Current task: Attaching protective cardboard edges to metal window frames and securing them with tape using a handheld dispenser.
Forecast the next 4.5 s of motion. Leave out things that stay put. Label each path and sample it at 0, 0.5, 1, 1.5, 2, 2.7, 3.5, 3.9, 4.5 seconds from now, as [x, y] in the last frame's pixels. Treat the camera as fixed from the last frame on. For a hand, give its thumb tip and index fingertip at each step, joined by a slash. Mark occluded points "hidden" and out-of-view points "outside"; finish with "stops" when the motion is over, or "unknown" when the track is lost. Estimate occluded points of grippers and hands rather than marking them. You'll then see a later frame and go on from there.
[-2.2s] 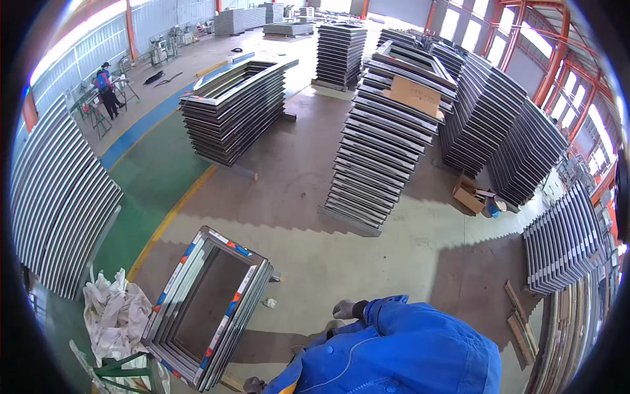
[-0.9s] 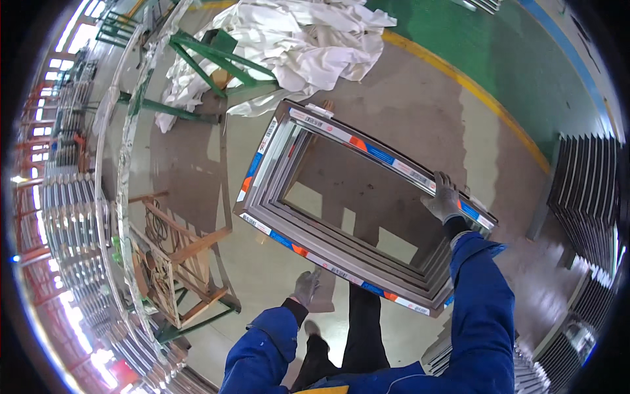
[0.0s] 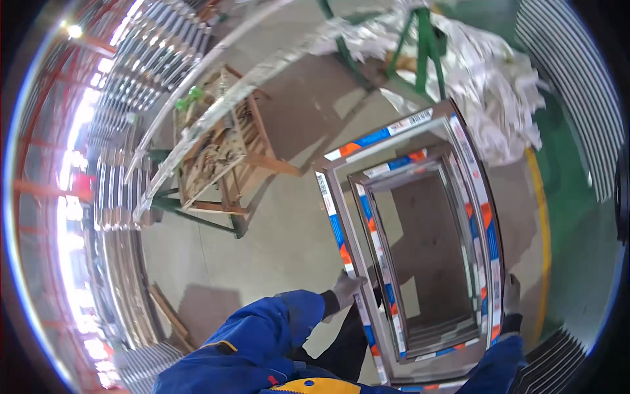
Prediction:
brown metal window frame with printed film: [413, 251] [361, 224] [268, 163] [219, 113] [199, 96] [135, 127] [152, 165] [157, 175] [159, 173]
left hand: [365, 278]/[358, 271] [245, 287]/[263, 275] [173, 225]/[191, 220] [169, 154]/[179, 153] [180, 124]/[185, 124] [74, 161]/[87, 139] [88, 203]/[94, 195] [132, 225]/[137, 226] [143, 233]/[148, 233]
right hand: [507, 273]/[501, 280] [513, 271]/[505, 256] [358, 146]/[375, 118] [159, 81]/[187, 50] [116, 89]/[126, 64] [74, 140]/[84, 111] [202, 219]/[210, 212] [177, 225]/[188, 218] [180, 220]/[187, 216]

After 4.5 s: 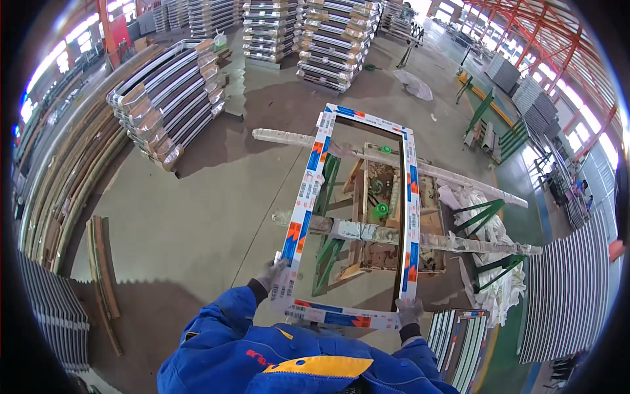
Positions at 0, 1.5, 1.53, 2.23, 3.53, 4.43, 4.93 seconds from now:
brown metal window frame with printed film: [359, 217] [350, 210] [330, 202] [333, 186] stops
brown metal window frame with printed film: [468, 350] [468, 350] [468, 350] [468, 350] [468, 350] [453, 350] [480, 349]
left hand: [286, 260]/[288, 263] [270, 242]/[266, 243] [273, 244]/[264, 242] [391, 340]/[392, 334] [397, 352]/[392, 350] [433, 376]/[421, 375] [423, 364]/[417, 362]
right hand: [400, 301]/[407, 300] [388, 298]/[402, 293] [387, 304]/[399, 299] outside [459, 376]/[462, 375] [469, 370]/[476, 363] [481, 372]/[497, 365]

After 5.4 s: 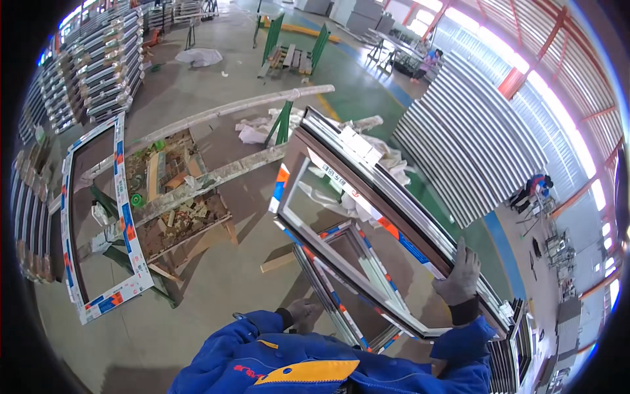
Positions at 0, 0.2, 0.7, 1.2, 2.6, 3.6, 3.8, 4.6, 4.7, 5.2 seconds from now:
brown metal window frame with printed film: [379, 236] [365, 232] [338, 263] [164, 247] [120, 213] [116, 208] [117, 210] [118, 212] stops
left hand: [312, 307]/[314, 306] [316, 314]/[319, 306] [340, 336]/[340, 325] [225, 364]/[213, 352] [85, 251]/[79, 240] [84, 244]/[77, 239] [90, 250]/[79, 244] [91, 263]/[81, 256] stops
right hand: [441, 275]/[463, 238] [460, 282]/[490, 233] [484, 277]/[506, 228] [374, 256]/[379, 202] [158, 198]/[159, 183] [156, 189]/[158, 191] [153, 193]/[155, 195] [158, 198]/[160, 192] stops

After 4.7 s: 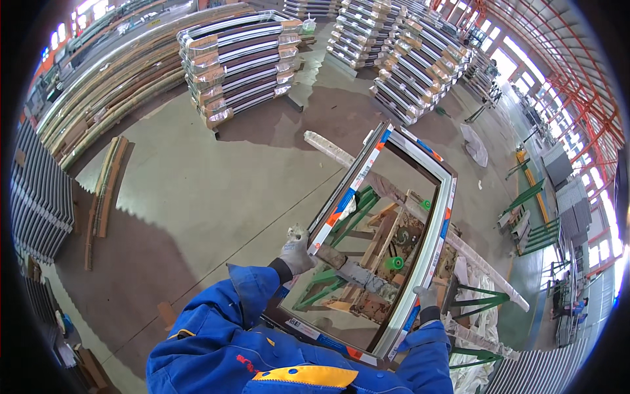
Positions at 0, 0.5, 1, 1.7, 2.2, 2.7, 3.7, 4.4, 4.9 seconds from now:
brown metal window frame with printed film: [372, 242] [370, 244] [369, 263] [361, 262] [362, 261] [359, 263] [366, 258] [371, 254] [375, 249]
left hand: [313, 258]/[305, 232] [313, 262]/[306, 239] [250, 272]/[254, 266] [252, 313]/[251, 305] [239, 301]/[234, 295] [236, 292]/[231, 285] [310, 345]/[330, 328] [315, 348]/[327, 330] [325, 342]/[323, 327]
right hand: [417, 289]/[421, 282] [418, 292]/[423, 286] [416, 319]/[422, 311] [379, 367]/[388, 356] [363, 366]/[374, 351] [356, 368]/[372, 356] [316, 361]/[316, 352] [324, 358]/[324, 349] [403, 353]/[403, 348]

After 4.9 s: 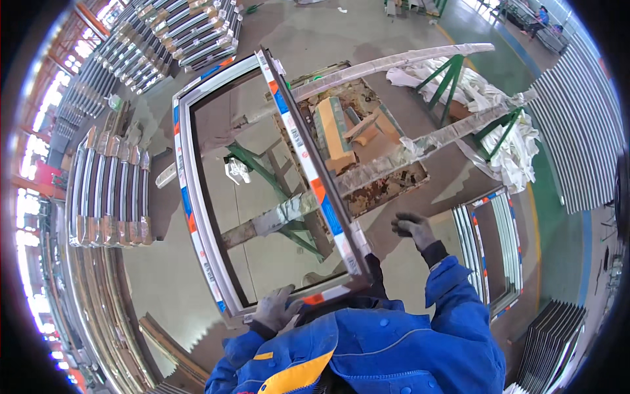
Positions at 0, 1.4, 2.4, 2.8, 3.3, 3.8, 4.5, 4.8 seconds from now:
brown metal window frame with printed film: [261, 187] [247, 193] [255, 185] stops
green tape roll: hidden [313, 146] [267, 365] [252, 388] [278, 376] [287, 373] [284, 366] [283, 365]
left hand: [303, 302]/[293, 289] [310, 292]/[300, 283] [289, 356]/[267, 325] [245, 363]/[278, 353] [284, 364]/[275, 343] [298, 357]/[281, 344] [285, 354]/[280, 347] [282, 351]/[279, 342]
right hand: [400, 224]/[397, 217] [316, 152]/[316, 146] [290, 324]/[289, 322] [275, 365]/[249, 343] [288, 350]/[273, 326] [301, 351]/[285, 325] [301, 345]/[280, 322] [296, 349]/[276, 323]

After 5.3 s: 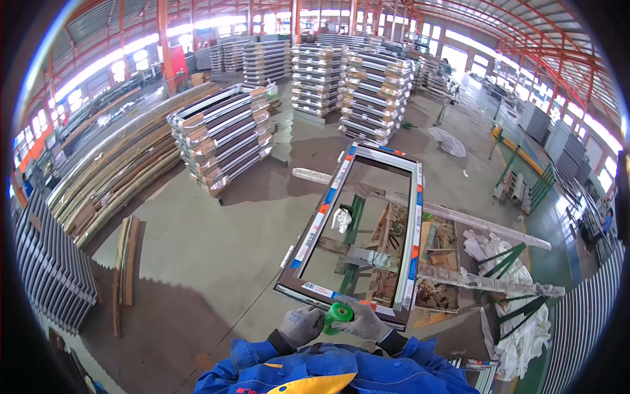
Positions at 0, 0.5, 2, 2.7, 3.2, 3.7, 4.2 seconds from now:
green tape roll: [339, 317] [340, 315] [337, 324] [348, 325] [382, 327] [378, 331] [354, 308]
left hand: [324, 320]/[320, 320] [328, 323]/[328, 314] [313, 314]/[319, 312] [331, 322]/[334, 318] [352, 313]/[356, 313] [369, 286]/[372, 288] [350, 282]/[357, 278]
right hand: [335, 326]/[336, 299] [337, 323]/[341, 297] [338, 331]/[340, 303] [356, 321]/[347, 309] [396, 310]/[371, 309] [395, 323]/[367, 319] [338, 313]/[369, 297]

